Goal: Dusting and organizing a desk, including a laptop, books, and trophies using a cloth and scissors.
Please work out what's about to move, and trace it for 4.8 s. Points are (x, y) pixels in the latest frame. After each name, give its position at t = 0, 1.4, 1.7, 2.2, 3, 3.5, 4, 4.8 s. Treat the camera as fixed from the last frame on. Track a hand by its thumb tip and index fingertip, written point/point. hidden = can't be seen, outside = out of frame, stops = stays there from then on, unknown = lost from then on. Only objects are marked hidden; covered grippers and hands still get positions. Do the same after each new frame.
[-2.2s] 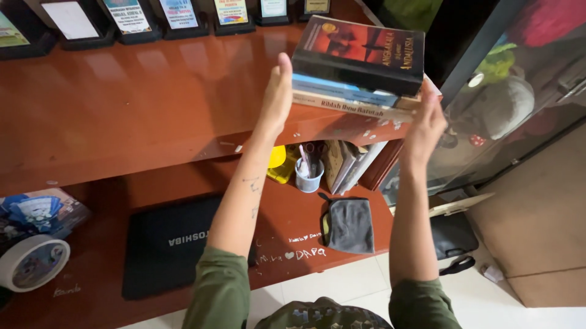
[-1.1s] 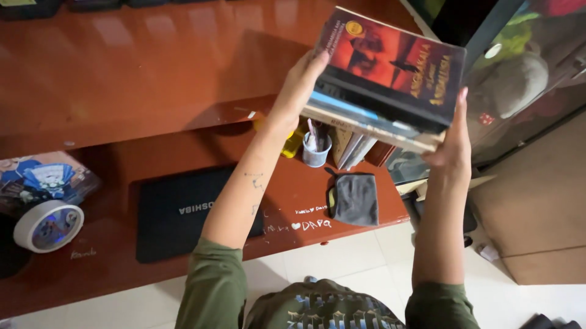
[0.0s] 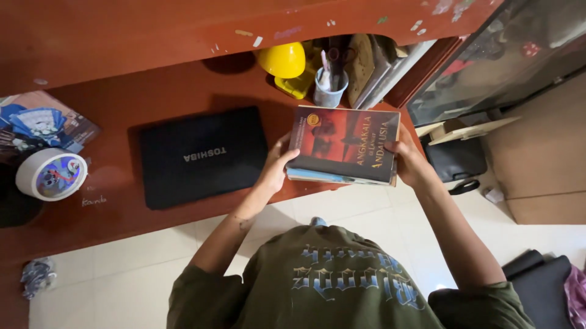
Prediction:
stack of books: (344, 144) (305, 154) (304, 154) (301, 156) (307, 139) stops
gray cleaning cloth: (371, 130) (371, 130) (371, 130) (356, 135) (468, 46) outside outside outside
left hand: (297, 151)/(295, 132) (258, 112)/(279, 118) (255, 115)/(278, 118) (272, 132)/(253, 127) (277, 139)/(261, 120) (252, 85)/(245, 59) (246, 27)/(243, 7) (264, 7)/outside
right hand: (388, 144)/(382, 119) (317, 187)/(298, 199) (314, 193)/(296, 199) (349, 142)/(353, 130) (484, 71)/(483, 74) outside outside outside

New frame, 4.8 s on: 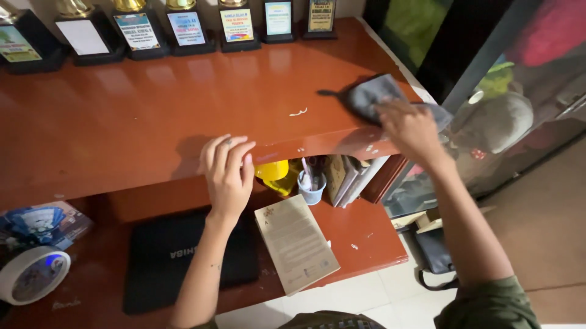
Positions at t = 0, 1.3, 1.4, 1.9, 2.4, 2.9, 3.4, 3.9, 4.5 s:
gray cleaning cloth: (386, 101) (347, 30) (345, 30) (346, 23) (352, 30) (365, 47) (371, 67) (348, 99) (261, 68)
trophy with green ribbon: (321, 11) outside outside outside outside outside (295, 34) (243, 63) (235, 58)
left hand: (248, 154)/(250, 145) outside (326, 0)/outside outside outside outside (303, 34)/(289, 25) (248, 60)/(236, 49) (263, 96)/(206, 72)
right hand: (385, 116)/(378, 107) (340, 40)/(339, 34) (336, 41)/(336, 33) (334, 33)/(336, 24) (337, 45)/(337, 33) (346, 61)/(343, 47) (357, 89)/(352, 71) (339, 116)/(336, 102) (254, 10)/(236, 2)

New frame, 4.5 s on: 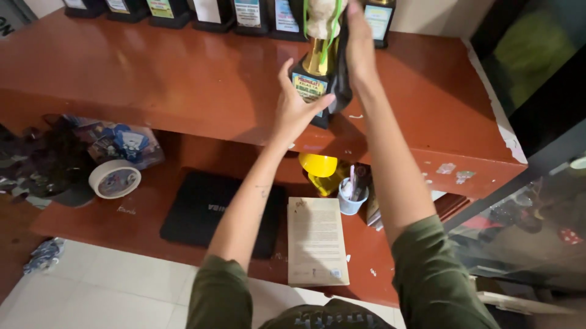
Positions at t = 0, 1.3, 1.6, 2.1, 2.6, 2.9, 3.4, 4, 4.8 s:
gray cleaning cloth: (342, 69) (340, 93) (343, 88) (338, 90) (340, 93) (349, 77) (338, 91) (341, 81) (356, 95)
left hand: (333, 96)/(291, 58) (331, 102)/(299, 70) (332, 101)/(300, 74) (330, 100)/(299, 70) (329, 100)/(299, 79) (333, 100)/(296, 71) (330, 100)/(301, 78) (323, 104)/(300, 75) (336, 103)/(292, 65)
right hand: (356, 10)/outside (346, 61)/(346, 63) (344, 37)/(338, 59) (342, 70)/(343, 59) (350, 56)/(342, 67) (352, 19)/(333, 29) (349, 40)/(331, 46) (333, 97)/(339, 81) (376, 76)/(368, 81)

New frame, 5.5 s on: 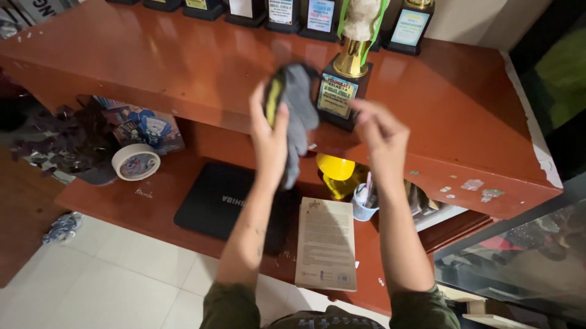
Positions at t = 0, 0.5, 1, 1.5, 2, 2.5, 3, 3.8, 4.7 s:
gray cleaning cloth: (293, 110) (303, 85) (298, 112) (293, 120) (277, 92) (289, 114) (300, 92) (305, 116) (311, 109)
left hand: (284, 104)/(268, 82) (340, 50)/(357, 36) (326, 69)/(337, 51) (331, 92)/(330, 66) (324, 67)/(327, 61) (326, 87)/(319, 65) (319, 57)/(337, 50) (343, 100)/(337, 74) (321, 71)/(332, 56)
right hand: (361, 113)/(353, 103) (342, 91)/(395, 51) (342, 94)/(396, 53) (345, 94)/(393, 53) (342, 98)/(386, 57) (342, 98)/(383, 59) (343, 99)/(381, 63) (346, 96)/(385, 63) (346, 98)/(382, 69)

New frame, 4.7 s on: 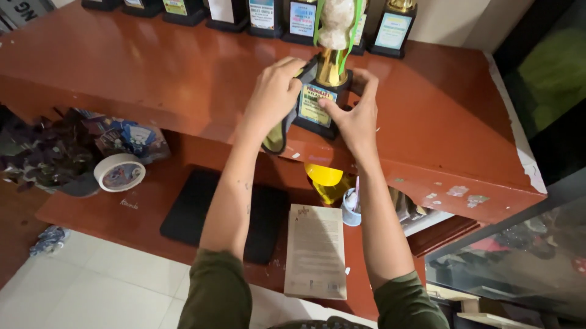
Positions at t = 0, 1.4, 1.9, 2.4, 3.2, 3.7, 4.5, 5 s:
gray cleaning cloth: (286, 114) (315, 52) (297, 80) (307, 79) (314, 66) (304, 88) (387, 81) (348, 88)
left hand: (293, 75)/(304, 60) (307, 76)/(307, 31) (322, 105)/(324, 71) (304, 76)/(317, 42) (306, 40)/(312, 47) (315, 106)/(311, 82) (332, 92)/(292, 50) (329, 88)/(307, 62)
right hand: (320, 102)/(355, 71) (324, 101)/(356, 75) (325, 98)/(353, 74) (320, 100)/(352, 76) (321, 99)/(354, 80) (325, 96)/(353, 74) (424, 54)/(419, 36) (328, 54)/(339, 36)

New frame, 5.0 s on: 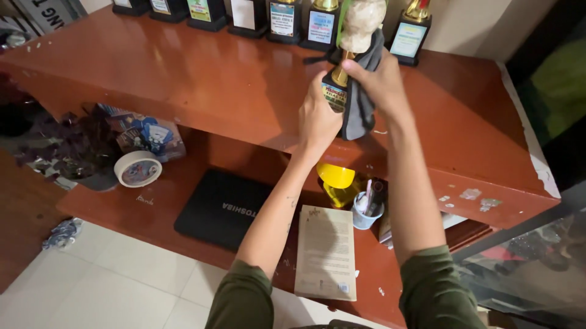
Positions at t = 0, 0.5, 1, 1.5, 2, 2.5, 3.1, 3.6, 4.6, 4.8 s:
gray cleaning cloth: (362, 96) (360, 97) (373, 88) (361, 72) (360, 78) (360, 78) (352, 49) (364, 63) (371, 118) (354, 107)
trophy with green ribbon: (347, 62) (346, 64) (347, 65) (348, 55) (341, 61) (341, 62) (340, 62) (340, 77) (351, 69) (349, 68)
left hand: (344, 95)/(323, 70) (344, 99)/(323, 71) (345, 99)/(320, 71) (348, 103)/(322, 75) (349, 102)/(321, 73) (348, 102)/(319, 73) (347, 110)/(320, 75) (357, 110)/(323, 78) (342, 106)/(325, 72) (327, 120)/(324, 75)
right hand: (344, 63)/(355, 47) (350, 59)/(351, 45) (376, 79)/(371, 90) (351, 48)/(381, 6) (353, 40)/(358, 4) (360, 38)/(361, 7) (342, 32)/(386, 6) (376, 4)/outside (394, 111)/(394, 91) (375, 85)/(392, 61)

